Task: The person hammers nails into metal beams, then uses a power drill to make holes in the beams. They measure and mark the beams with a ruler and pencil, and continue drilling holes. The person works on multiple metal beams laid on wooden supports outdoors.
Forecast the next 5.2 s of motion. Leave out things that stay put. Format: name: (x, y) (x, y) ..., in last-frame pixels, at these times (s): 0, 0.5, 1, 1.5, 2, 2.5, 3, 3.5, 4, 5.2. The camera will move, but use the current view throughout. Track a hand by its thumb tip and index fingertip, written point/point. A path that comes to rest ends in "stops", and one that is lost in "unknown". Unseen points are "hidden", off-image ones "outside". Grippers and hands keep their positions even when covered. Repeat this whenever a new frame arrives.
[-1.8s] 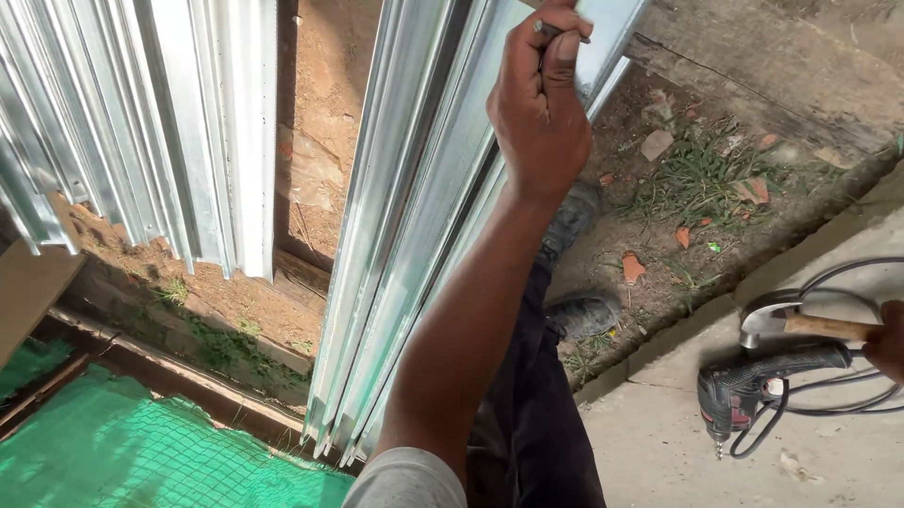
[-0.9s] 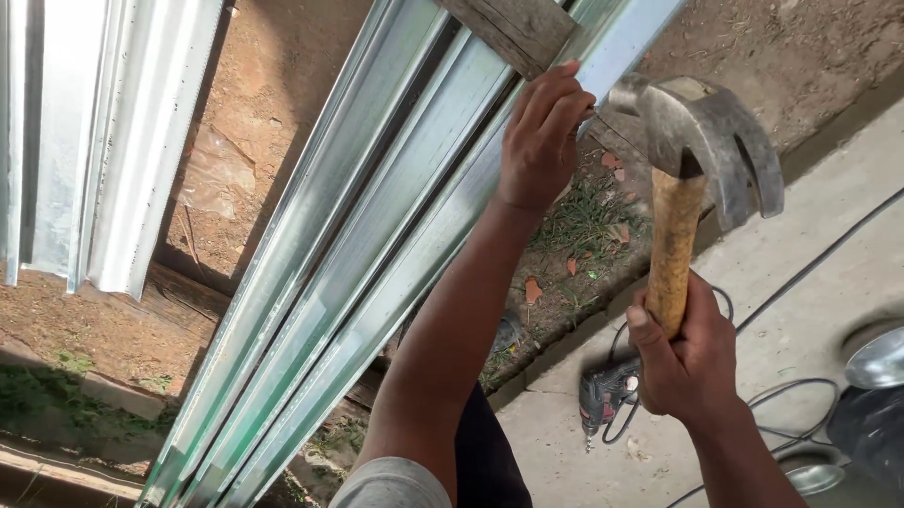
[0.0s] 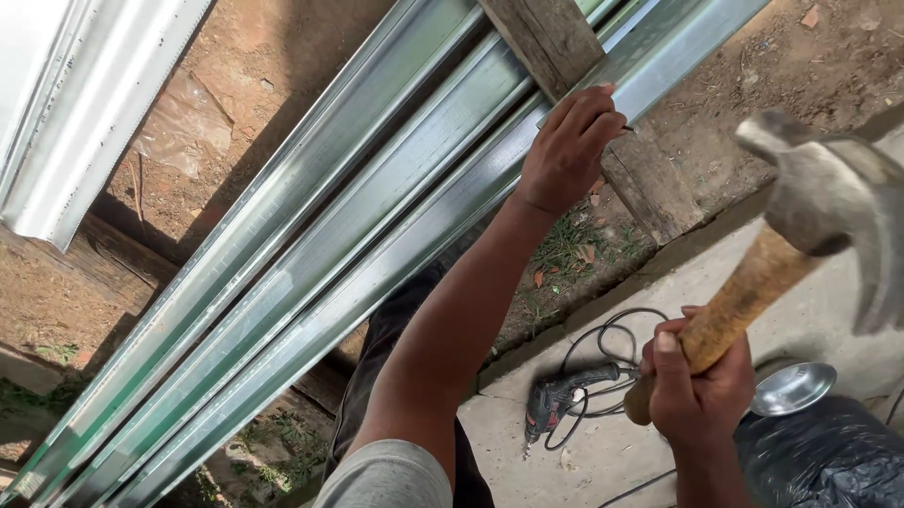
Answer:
claw hammer with wooden handle: (763, 275) (844, 370) (713, 257) (720, 348) (502, 499) (474, 441) stops
black and red corded power drill: (548, 399) (548, 399) (548, 399) (548, 399) (548, 399) (548, 399) (549, 409) outside outside hidden
left hand: (613, 124)/(620, 125) (620, 122)/(625, 120) (617, 118)/(623, 121) (611, 124)/(614, 119) (507, 239)/(510, 230) (423, 413)/(427, 416) (419, 428)/(427, 430) (528, 487)/(535, 503) outside outside
right hand: (666, 333)/(680, 326) (721, 362)/(737, 342) (650, 322)/(661, 309) (635, 383)/(642, 383) outside (458, 435)/(462, 449) (561, 425)/(546, 400) outside outside unknown

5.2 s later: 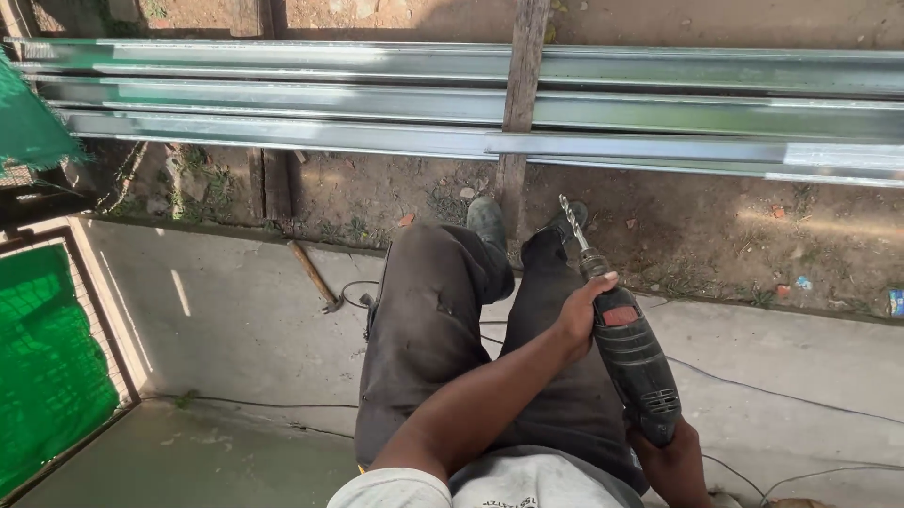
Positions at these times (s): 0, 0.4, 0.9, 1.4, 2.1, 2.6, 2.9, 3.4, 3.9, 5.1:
black and red corded power drill: (630, 346) (640, 306) (623, 207) (565, 173) (564, 168) (525, 159) (516, 154) stops
left hand: (613, 275)/(623, 283) (602, 243)/(611, 246) (572, 163)/(592, 174) (528, 145)/(540, 167) (511, 140)/(530, 164) (519, 137)/(501, 153) (521, 128)/(491, 157) (518, 145)/(492, 155) (523, 157)/(497, 165) (523, 155)/(497, 160)
right hand: (629, 427)/(639, 430) (667, 391)/(672, 380) (672, 252)/(669, 220) (607, 209)/(609, 174) (611, 199)/(605, 166) (577, 203)/(580, 169) (560, 205)/(568, 168) (549, 210)/(559, 177) (549, 211)/(561, 181) (537, 208)/(557, 181)

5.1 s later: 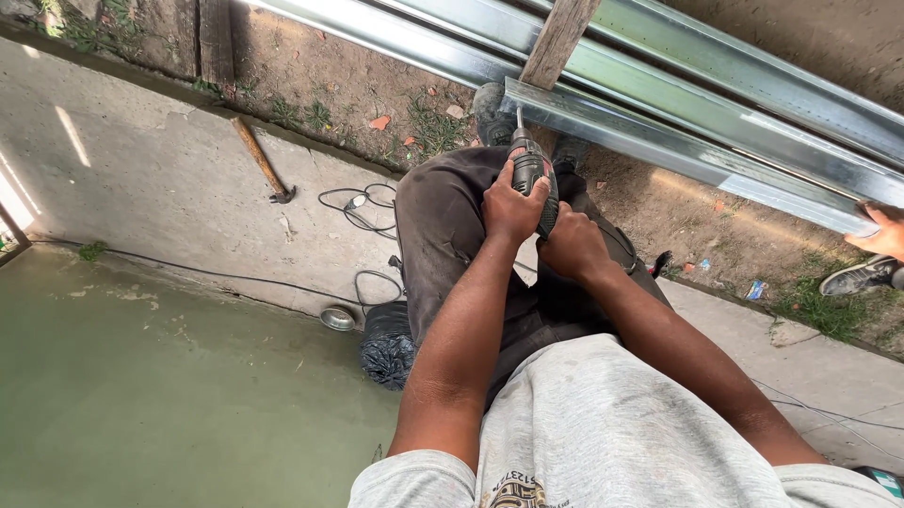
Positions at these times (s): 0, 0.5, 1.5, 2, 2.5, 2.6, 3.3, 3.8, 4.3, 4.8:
black and red corded power drill: (531, 174) (532, 172) (539, 177) (532, 172) (532, 171) (533, 170) (532, 171) (533, 168) (529, 171) (561, 116)
left hand: (544, 180)/(512, 162) (545, 179)/(514, 161) (550, 184)/(519, 164) (547, 177)/(515, 159) (546, 174)/(516, 156) (546, 176)/(516, 158) (546, 176)/(516, 160) (548, 173)/(517, 157) (543, 163)/(517, 148) (518, 160)/(535, 161)
right hand: (540, 236)/(565, 205) (542, 238)/(565, 206) (546, 239)/(567, 207) (547, 236)/(565, 204) (547, 233)/(564, 200) (545, 234)/(564, 202) (548, 234)/(565, 201) (545, 234)/(566, 201) (547, 228)/(562, 209) (580, 152)/(585, 150)

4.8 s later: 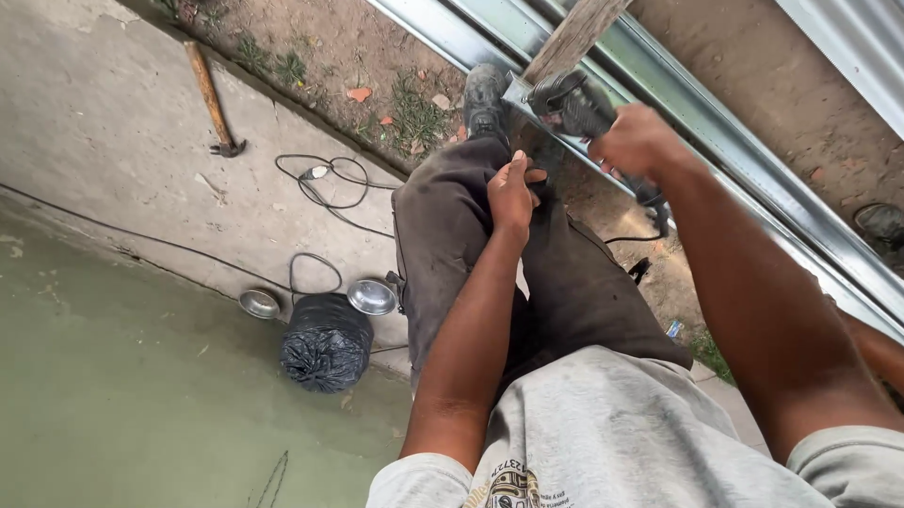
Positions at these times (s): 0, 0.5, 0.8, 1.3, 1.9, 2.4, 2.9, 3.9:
black and red corded power drill: (582, 113) (514, 183) (566, 159) (571, 188) (542, 184) (539, 178) (533, 166) (551, 220)
left hand: (519, 154)/(532, 161) (539, 197)/(497, 194) (534, 185)/(532, 176) (525, 198)/(520, 184) (563, 187)/(516, 163) (565, 185)/(512, 160) (551, 173)/(508, 147) (567, 241)/(536, 211)
right hand: (593, 153)/(598, 152) (505, 250)/(538, 221) (574, 212)/(576, 206) (586, 249)/(602, 216) (559, 246)/(573, 206) (554, 241)/(568, 205) (545, 232)/(562, 198) (571, 282)/(583, 238)

